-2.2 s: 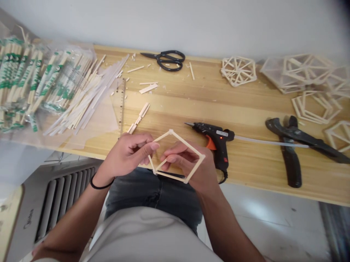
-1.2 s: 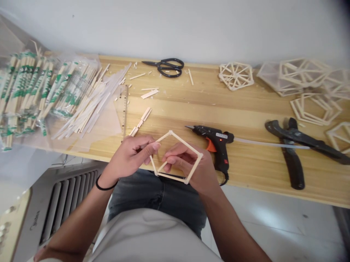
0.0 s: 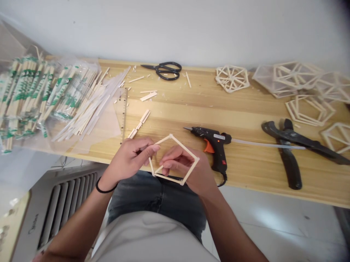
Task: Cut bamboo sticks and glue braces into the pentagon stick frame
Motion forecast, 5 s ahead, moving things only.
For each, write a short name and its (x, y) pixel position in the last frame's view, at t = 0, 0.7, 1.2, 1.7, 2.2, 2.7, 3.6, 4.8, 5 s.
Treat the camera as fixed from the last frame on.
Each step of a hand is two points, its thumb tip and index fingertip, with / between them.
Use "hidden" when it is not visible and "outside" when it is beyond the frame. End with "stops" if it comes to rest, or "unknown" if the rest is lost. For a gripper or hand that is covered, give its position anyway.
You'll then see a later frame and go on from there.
pentagon bamboo stick frame: (171, 160) (170, 159) (166, 147) (163, 145) (168, 141) (185, 168) (186, 165) (181, 145) (182, 145)
short bamboo stick: (160, 170) (160, 167) (158, 156) (155, 155) (162, 150) (169, 148) (168, 148) (173, 153) (173, 153)
left hand: (159, 147)/(150, 161) (158, 146)/(149, 160) (150, 139)/(144, 157) (149, 136)/(146, 150) (150, 140)/(157, 142) (163, 157)/(160, 156) (162, 160)/(161, 156) (163, 162)/(157, 161) (164, 162)/(157, 160)
right hand: (160, 163)/(165, 165) (165, 157)/(157, 156) (185, 145)/(161, 149) (164, 159)/(157, 147) (168, 155)/(166, 142) (175, 149)/(174, 140) (173, 148)/(173, 140) (169, 154)/(176, 150) (171, 153)/(176, 150)

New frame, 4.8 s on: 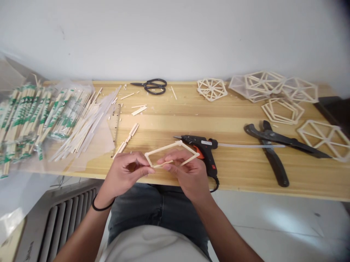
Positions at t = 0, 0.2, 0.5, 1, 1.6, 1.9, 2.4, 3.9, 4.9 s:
left hand: (157, 173)/(150, 173) (157, 173)/(150, 171) (156, 172)/(150, 171) (158, 172)/(150, 171) (158, 173)/(150, 172) (158, 172)/(151, 171) (158, 171)/(151, 171) (155, 168)/(154, 173) (154, 164)/(151, 168)
right hand: (161, 165)/(166, 161) (162, 164)/(166, 161) (162, 164)/(168, 161) (162, 163)/(168, 161) (161, 164)/(168, 161) (161, 164)/(168, 162) (162, 162)/(171, 162) (158, 164)/(170, 163) (166, 154)/(161, 158)

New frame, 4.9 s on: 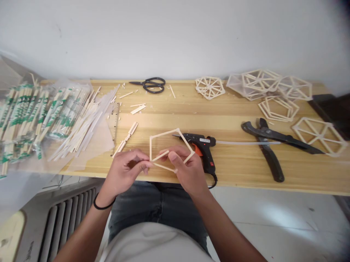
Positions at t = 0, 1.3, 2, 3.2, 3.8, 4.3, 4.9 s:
pentagon bamboo stick frame: (171, 150) (172, 151) (172, 152) (165, 143) (169, 140) (170, 140) (157, 145)
short bamboo stick: (160, 156) (163, 158) (162, 158) (155, 149) (158, 143) (159, 143) (145, 146)
left hand: (153, 162)/(150, 166) (155, 166)/(152, 168) (155, 166)/(152, 168) (143, 155)/(144, 159) (133, 146)/(133, 158) (141, 151)/(144, 154) (145, 154)/(148, 160)
right hand: (166, 152)/(160, 156) (156, 158)/(156, 161) (157, 158)/(156, 159) (177, 149)/(169, 153) (183, 147)/(172, 154) (182, 146)/(171, 156) (162, 161)/(156, 162)

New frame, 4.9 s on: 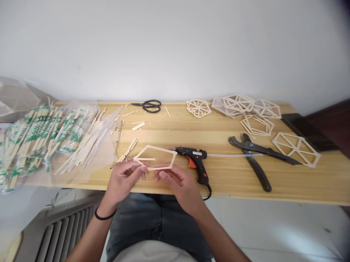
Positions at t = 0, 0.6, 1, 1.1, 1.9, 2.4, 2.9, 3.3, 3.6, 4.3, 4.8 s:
pentagon bamboo stick frame: (156, 158) (154, 156) (155, 159) (155, 157) (144, 150) (153, 157) (154, 159) (154, 159) (154, 159) (152, 158) (144, 154)
short bamboo stick: (145, 159) (145, 157) (146, 157) (145, 156) (139, 154) (145, 159) (144, 160) (144, 160) (144, 161) (142, 159) (135, 155)
black hot glue gun with orange trigger: (195, 156) (193, 156) (223, 152) (225, 159) (188, 182) (182, 177) (179, 178) (179, 179) (179, 179) (177, 180) (191, 170)
left hand: (145, 166)/(148, 172) (144, 163)/(145, 173) (142, 164)/(143, 174) (142, 163)/(143, 173) (143, 164)/(145, 172) (142, 165)/(147, 171) (142, 164)/(147, 170) (142, 164)/(147, 169) (141, 164)/(146, 171) (141, 163)/(145, 171) (138, 161)/(142, 166)
right hand: (161, 172)/(155, 174) (190, 168)/(201, 162) (213, 167)/(211, 163) (217, 169)/(211, 170) (176, 183)/(177, 189) (171, 179)/(167, 178) (169, 179)/(168, 181) (170, 180)/(168, 180) (170, 181)/(168, 180) (169, 181)/(167, 180) (178, 171)/(180, 179)

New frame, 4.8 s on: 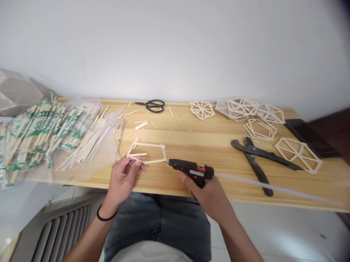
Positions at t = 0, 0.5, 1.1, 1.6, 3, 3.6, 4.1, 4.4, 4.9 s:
pentagon bamboo stick frame: (147, 154) (146, 155) (147, 156) (148, 156) (158, 160) (160, 161) (160, 162) (160, 162) (163, 167)
short bamboo stick: (138, 154) (137, 155) (138, 157) (139, 156) (147, 160) (149, 160) (149, 160) (150, 160) (152, 162)
short bamboo stick: hidden hidden hidden hidden (159, 166) (158, 167) (156, 169) (156, 170) (155, 173)
black hot glue gun with orange trigger: (194, 171) (190, 154) (189, 158) stops
left hand: (141, 160)/(144, 165) (139, 161)/(141, 169) (138, 161)/(140, 171) (138, 161)/(141, 172) (149, 168)/(149, 175) (150, 168)/(150, 176) (150, 169)/(148, 177) (149, 168)/(146, 177) (149, 169)/(144, 179)
right hand: (180, 172)/(181, 180) (185, 159)/(200, 177) (197, 115)/(196, 113) (194, 114)/(192, 116) (160, 162)/(160, 162) (159, 163)/(160, 163) (157, 167)/(157, 164) (157, 167)/(157, 166) (158, 168)/(158, 168)

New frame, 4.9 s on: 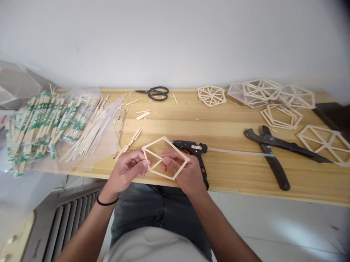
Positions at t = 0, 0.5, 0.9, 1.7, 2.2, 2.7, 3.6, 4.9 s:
pentagon bamboo stick frame: (165, 159) (166, 161) (165, 161) (165, 162) (166, 163) (166, 163) (174, 155) (171, 157)
short bamboo stick: (153, 154) (154, 155) (153, 154) (154, 153) (155, 154) (155, 154) (165, 145) (161, 148)
short bamboo stick: (156, 164) (155, 166) (154, 166) (155, 166) (155, 166) (155, 167) (161, 159) (159, 161)
left hand: (150, 161)/(145, 171) (152, 161)/(145, 171) (152, 161)/(145, 170) (153, 161)/(146, 169) (155, 164)/(146, 169) (155, 164)/(146, 169) (149, 158)/(148, 164) (152, 164)/(148, 166)
right hand: (159, 160)/(159, 160) (156, 164)/(161, 163) (154, 164)/(161, 165) (158, 159)/(160, 166) (159, 160)/(159, 166) (158, 162)/(159, 167) (169, 152)/(169, 158) (166, 157)/(167, 159)

